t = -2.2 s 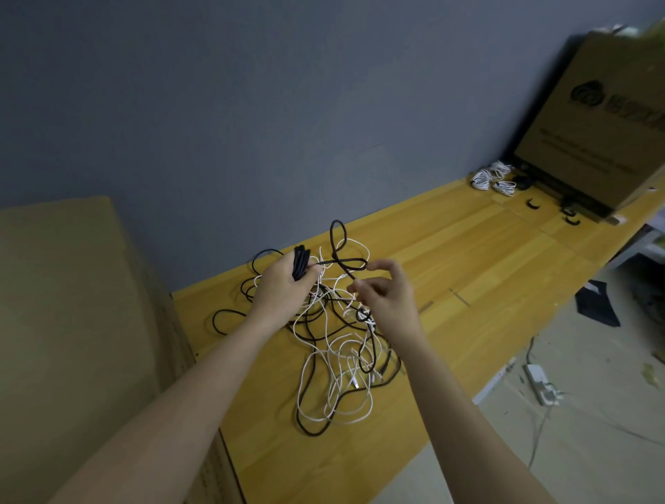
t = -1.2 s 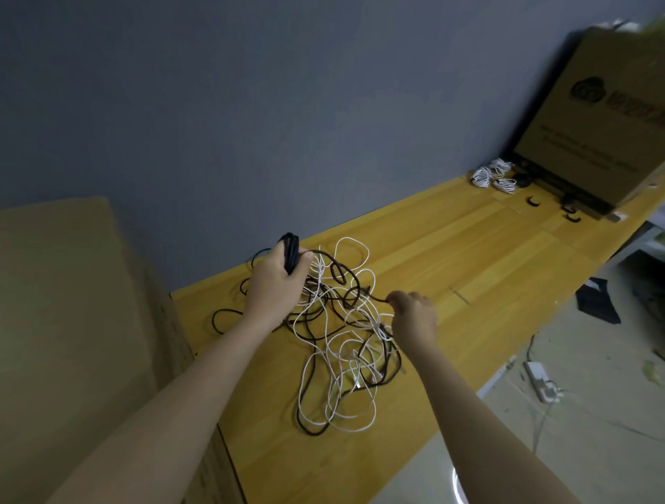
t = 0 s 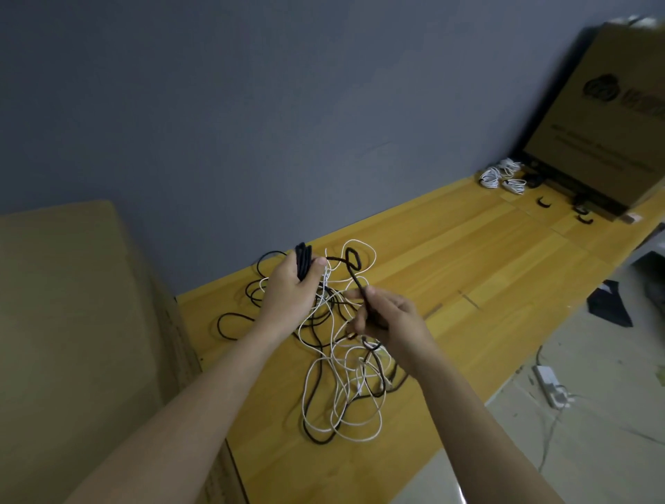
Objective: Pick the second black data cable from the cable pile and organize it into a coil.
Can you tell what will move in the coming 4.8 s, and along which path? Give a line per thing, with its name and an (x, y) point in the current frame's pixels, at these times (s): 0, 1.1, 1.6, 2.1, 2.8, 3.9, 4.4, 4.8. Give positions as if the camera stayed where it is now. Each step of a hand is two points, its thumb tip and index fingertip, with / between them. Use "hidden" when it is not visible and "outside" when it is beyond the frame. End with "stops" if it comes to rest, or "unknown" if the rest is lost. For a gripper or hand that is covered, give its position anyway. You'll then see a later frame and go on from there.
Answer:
black data cable: (304, 261) (323, 269) (284, 244) (333, 273) (294, 257) (284, 253) (292, 256) (278, 252)
left hand: (322, 255)/(322, 269) (340, 268)/(334, 284) (303, 241)/(305, 247) (325, 248)/(315, 286) (321, 255)/(323, 265) (315, 256)/(303, 257) (324, 259)/(313, 262) (308, 255)/(298, 259)
right hand: (364, 287)/(343, 295) (382, 266)/(375, 267) (426, 284)/(415, 265) (400, 197)/(394, 199) (336, 345)/(323, 322) (415, 301)/(415, 298) (335, 319)/(337, 293) (431, 273)/(428, 271)

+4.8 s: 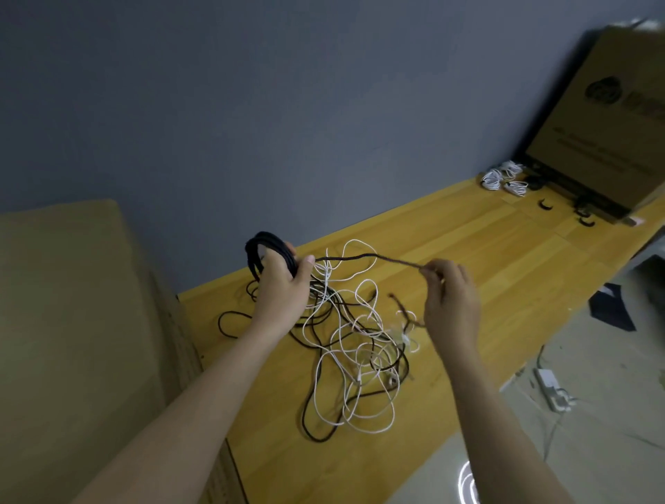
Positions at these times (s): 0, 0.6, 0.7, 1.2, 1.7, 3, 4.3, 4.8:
black data cable: (279, 249) (328, 277) (324, 273) (298, 259) (324, 274) (313, 269) (265, 246) (278, 237)
left hand: (308, 253)/(298, 256) (330, 261)/(320, 288) (318, 253)/(311, 280) (314, 255)/(299, 280) (311, 246)/(299, 277) (328, 276)/(319, 283) (280, 236)/(282, 250) (299, 234)/(294, 253)
right hand: (429, 272)/(427, 270) (344, 268)/(342, 270) (340, 287)/(338, 285) (410, 251)/(399, 257) (335, 293)/(327, 317) (351, 327)/(347, 301) (396, 290)/(395, 286) (406, 228)/(410, 236)

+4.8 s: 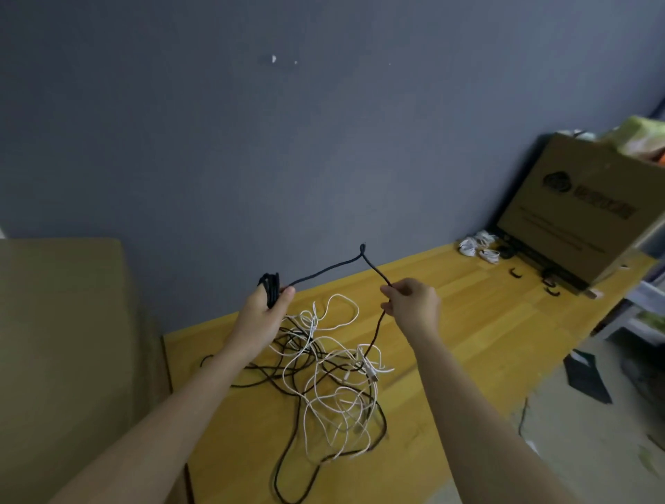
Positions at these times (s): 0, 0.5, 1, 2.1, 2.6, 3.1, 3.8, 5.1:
black data cable: (272, 288) (309, 221) (355, 62) outside (331, 143) (359, 207) (317, 244) (288, 286)
left hand: (291, 286)/(285, 303) (334, 222)/(324, 235) (387, 63)/(382, 95) outside (342, 164)/(333, 171) (373, 234)/(375, 237) (333, 257)/(333, 263) (302, 286)/(308, 295)
right hand: (385, 288)/(388, 295) (432, 187)/(424, 193) (495, 21)/(481, 25) (434, 99)/(430, 100) (433, 240)/(432, 245) (451, 156)/(439, 157) (395, 299)/(383, 283) (370, 301)/(381, 306)

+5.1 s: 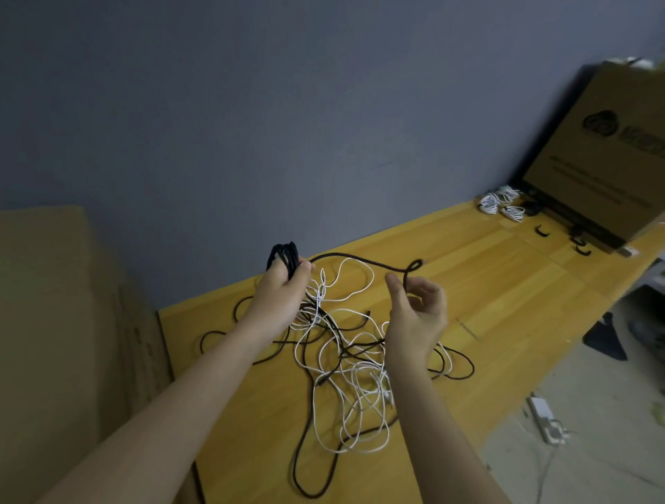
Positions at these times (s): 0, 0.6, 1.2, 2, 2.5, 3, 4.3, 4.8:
black data cable: (289, 258) (308, 261) (310, 264) (343, 307) (321, 292) (302, 270) (340, 289) (322, 281)
left hand: (306, 258)/(313, 268) (323, 265)/(329, 279) (324, 270)/(332, 282) (349, 290)/(318, 315) (315, 269)/(294, 295) (320, 272)/(300, 299) (350, 292)/(329, 313) (339, 280)/(322, 309)
right hand: (391, 275)/(405, 280) (366, 304)/(362, 308) (376, 328)/(370, 307) (400, 273)/(388, 266) (356, 339)/(354, 321) (409, 276)/(400, 269) (360, 334)/(359, 316) (357, 332)/(368, 318)

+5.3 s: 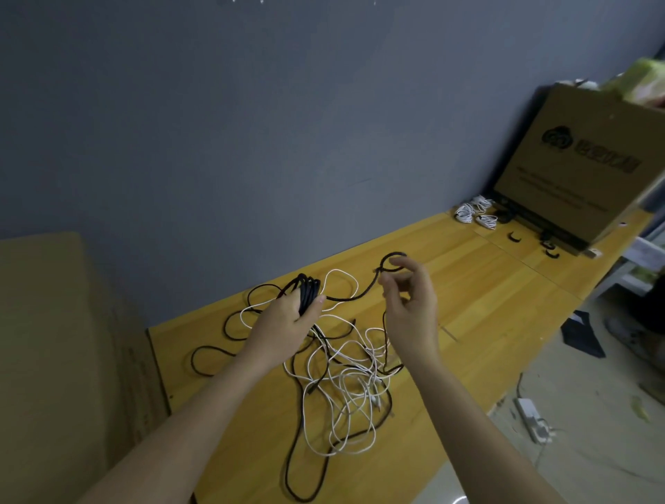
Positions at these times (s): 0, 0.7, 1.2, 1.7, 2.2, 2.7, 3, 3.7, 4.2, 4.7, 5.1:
black data cable: (308, 291) (307, 298) (297, 287) (303, 292) (309, 299) (301, 289) (292, 283) (281, 274) (310, 301) (284, 283) (292, 277)
left hand: (323, 295)/(300, 319) (320, 305)/(296, 319) (281, 273)/(262, 301) (288, 278)/(272, 302) (293, 268)/(295, 299) (299, 272)/(300, 289) (310, 283)/(318, 296) (307, 289)/(285, 299) (317, 288)/(299, 314) (290, 271)/(289, 285) (315, 298)/(311, 306)
right hand: (383, 274)/(388, 262) (391, 263)/(381, 275) (405, 306)/(396, 323) (333, 339)/(331, 325) (385, 242)/(381, 249) (315, 350)/(305, 348) (303, 377)/(301, 361) (378, 351)/(382, 363) (373, 193)/(376, 215) (323, 347)/(330, 367) (328, 382)/(314, 362)

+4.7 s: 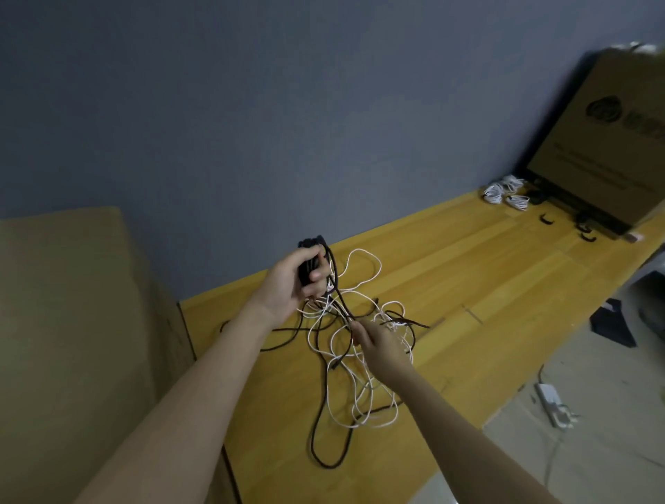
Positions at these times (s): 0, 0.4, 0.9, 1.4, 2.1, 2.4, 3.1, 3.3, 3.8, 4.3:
black data cable: (314, 260) (321, 254) (336, 270) (310, 249) (339, 278) (327, 260) (350, 296) (347, 313) (318, 254) (332, 256)
left hand: (322, 246)/(321, 261) (345, 275)/(340, 283) (364, 293)/(355, 288) (340, 248)/(332, 262) (333, 264)/(331, 290) (321, 242)/(324, 265) (378, 327)/(350, 320) (363, 338)/(349, 334) (333, 257)/(336, 274) (347, 260)/(351, 279)
right hand: (350, 324)/(357, 344) (356, 358)/(343, 339) (370, 310)/(376, 320) (447, 192)/(437, 188) (383, 257)/(376, 276) (345, 333)/(344, 349) (374, 318)/(383, 313) (367, 354)/(370, 338) (404, 331)/(393, 327) (369, 315)/(375, 293)

